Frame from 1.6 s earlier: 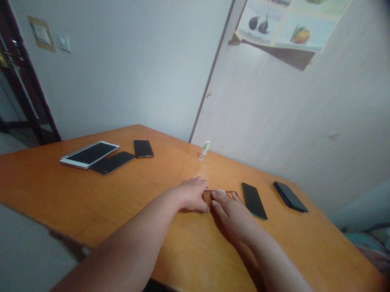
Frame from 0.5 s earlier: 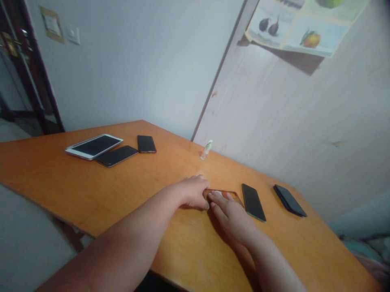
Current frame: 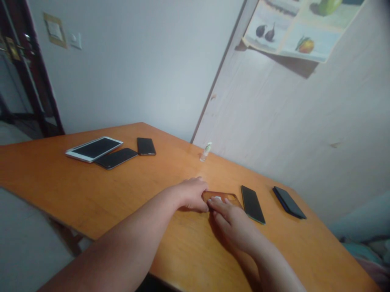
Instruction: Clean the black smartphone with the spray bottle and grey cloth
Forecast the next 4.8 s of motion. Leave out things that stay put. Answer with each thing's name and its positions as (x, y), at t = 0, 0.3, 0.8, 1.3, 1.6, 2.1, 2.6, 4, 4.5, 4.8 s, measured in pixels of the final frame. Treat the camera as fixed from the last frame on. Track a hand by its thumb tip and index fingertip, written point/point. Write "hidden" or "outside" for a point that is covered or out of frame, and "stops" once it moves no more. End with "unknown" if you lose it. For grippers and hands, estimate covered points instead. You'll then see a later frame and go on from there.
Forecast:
grey cloth: (216, 199) (225, 197) (220, 202) (222, 203) (224, 197) (224, 195) (224, 192) (222, 203) (227, 202) (210, 205)
left hand: (208, 212)/(207, 197) (207, 211)/(207, 198) (207, 211)/(206, 198) (207, 211)/(206, 198) (207, 211)/(207, 194) (206, 211)/(208, 189) (207, 209)/(206, 194) (204, 210)/(205, 197) (209, 210)/(210, 197) (209, 210)/(209, 196)
right hand: (219, 214)/(208, 213) (222, 208)/(214, 203) (223, 216)/(213, 216) (225, 215)/(215, 214) (222, 209)/(213, 202) (227, 197)/(222, 192) (218, 204)/(209, 201) (226, 206)/(227, 209) (230, 202)/(229, 203) (214, 206)/(211, 207)

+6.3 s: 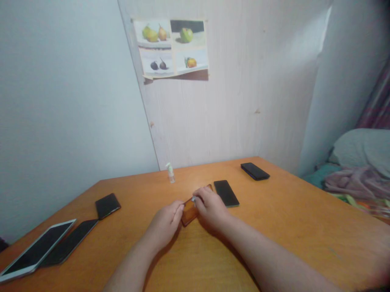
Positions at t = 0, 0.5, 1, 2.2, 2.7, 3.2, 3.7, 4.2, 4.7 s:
translucent brown phone case: (194, 207) (197, 202) (182, 198) (181, 211) (181, 210) (179, 208) (181, 210) (186, 212) (182, 207)
grey cloth: (194, 199) (187, 207) (200, 209) (200, 221) (200, 221) (207, 225) (216, 233) stops
black smartphone with teal back: (226, 193) (226, 193) (226, 193) (223, 191) (223, 191) (218, 189) (212, 187) (200, 197) (194, 209)
left hand: (184, 207)/(186, 214) (182, 204)/(184, 215) (170, 199)/(173, 207) (174, 219)/(173, 220) (180, 211)/(179, 215) (204, 238)/(208, 235) (186, 210)/(188, 208) (179, 219)/(180, 208) (191, 228)/(193, 230)
right hand: (197, 199)/(193, 199) (193, 205)/(192, 207) (203, 207)/(203, 209) (218, 199)/(227, 180) (222, 198)/(228, 177) unknown

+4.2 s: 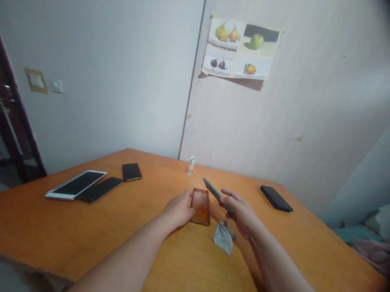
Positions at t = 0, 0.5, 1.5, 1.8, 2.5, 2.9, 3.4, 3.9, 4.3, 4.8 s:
black smartphone with teal back: (219, 199) (209, 207) (202, 206) (204, 208) (206, 211) (203, 208) (207, 209) stops
left hand: (190, 210)/(193, 201) (202, 224)/(202, 226) unknown
right hand: (222, 199)/(221, 191) (212, 217)/(210, 203) (201, 214)/(206, 209) (205, 215)/(207, 207) (219, 233)/(216, 223) (228, 232)/(230, 228) (222, 229)/(222, 225) (219, 230)/(223, 225) stops

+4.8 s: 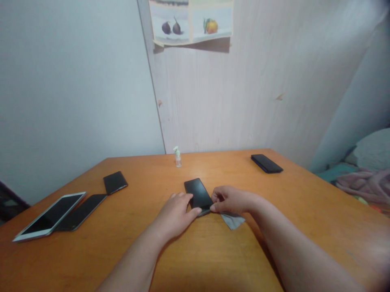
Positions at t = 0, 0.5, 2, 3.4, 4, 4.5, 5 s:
black smartphone with teal back: (199, 196) (199, 196) (199, 197) (191, 183) (186, 177) (189, 182) (196, 188)
left hand: (200, 210)/(195, 199) (200, 209)/(195, 199) (193, 197)/(190, 188) (188, 186)/(183, 176) (178, 178)/(178, 171) (181, 179)/(182, 172) (193, 184)/(194, 177)
right hand: (214, 211)/(218, 205) (213, 211)/(217, 205) (209, 205)/(213, 202) (192, 205)/(203, 173) (195, 198)/(205, 172) (202, 186)/(206, 171) (202, 181)/(205, 163)

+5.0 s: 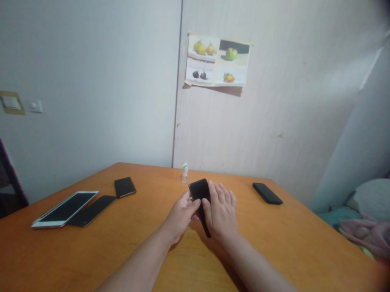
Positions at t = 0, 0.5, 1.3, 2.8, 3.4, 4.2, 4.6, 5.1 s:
black smartphone with teal back: (204, 204) (209, 217) (206, 206) (196, 198) (197, 200) (191, 210) (191, 211) (198, 197)
left hand: (203, 200)/(202, 194) (211, 209)/(211, 201) (200, 198)/(201, 193) (193, 193)/(193, 191) (178, 188)/(180, 189) (177, 187)/(165, 173) (173, 185)/(162, 174) (172, 187)/(171, 187)
right hand: (210, 199)/(214, 183) (215, 193)/(219, 178) (236, 191)/(238, 182) (200, 219)/(206, 199) (200, 220)/(205, 200) (196, 227)/(198, 207) (196, 228)/(198, 206) (203, 217)/(209, 196)

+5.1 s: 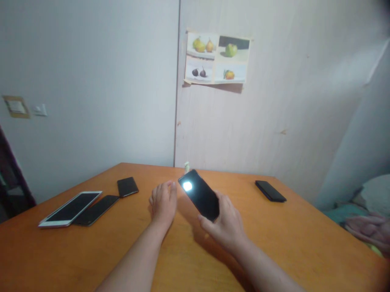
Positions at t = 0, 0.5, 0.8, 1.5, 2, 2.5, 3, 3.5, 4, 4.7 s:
black smartphone with teal back: (200, 195) (242, 177) (269, 180) (270, 182) (270, 185) (270, 185) (270, 189) stops
left hand: (174, 186)/(173, 185) (188, 198)/(185, 197) (189, 199)/(185, 199) (190, 200)/(186, 201) (190, 201)/(185, 201) (191, 201)/(186, 201) (190, 200)/(187, 202) (189, 201)/(186, 202) (178, 196)/(171, 193) (147, 186)/(133, 182)
right hand: (205, 215)/(211, 194) (239, 191)/(245, 187) (264, 190)/(273, 190) (266, 190)/(277, 192) (267, 193)/(277, 194) (265, 192)/(276, 192) (267, 180)/(271, 178) (229, 201)/(236, 212) (225, 205)/(232, 216) (222, 207)/(229, 218)

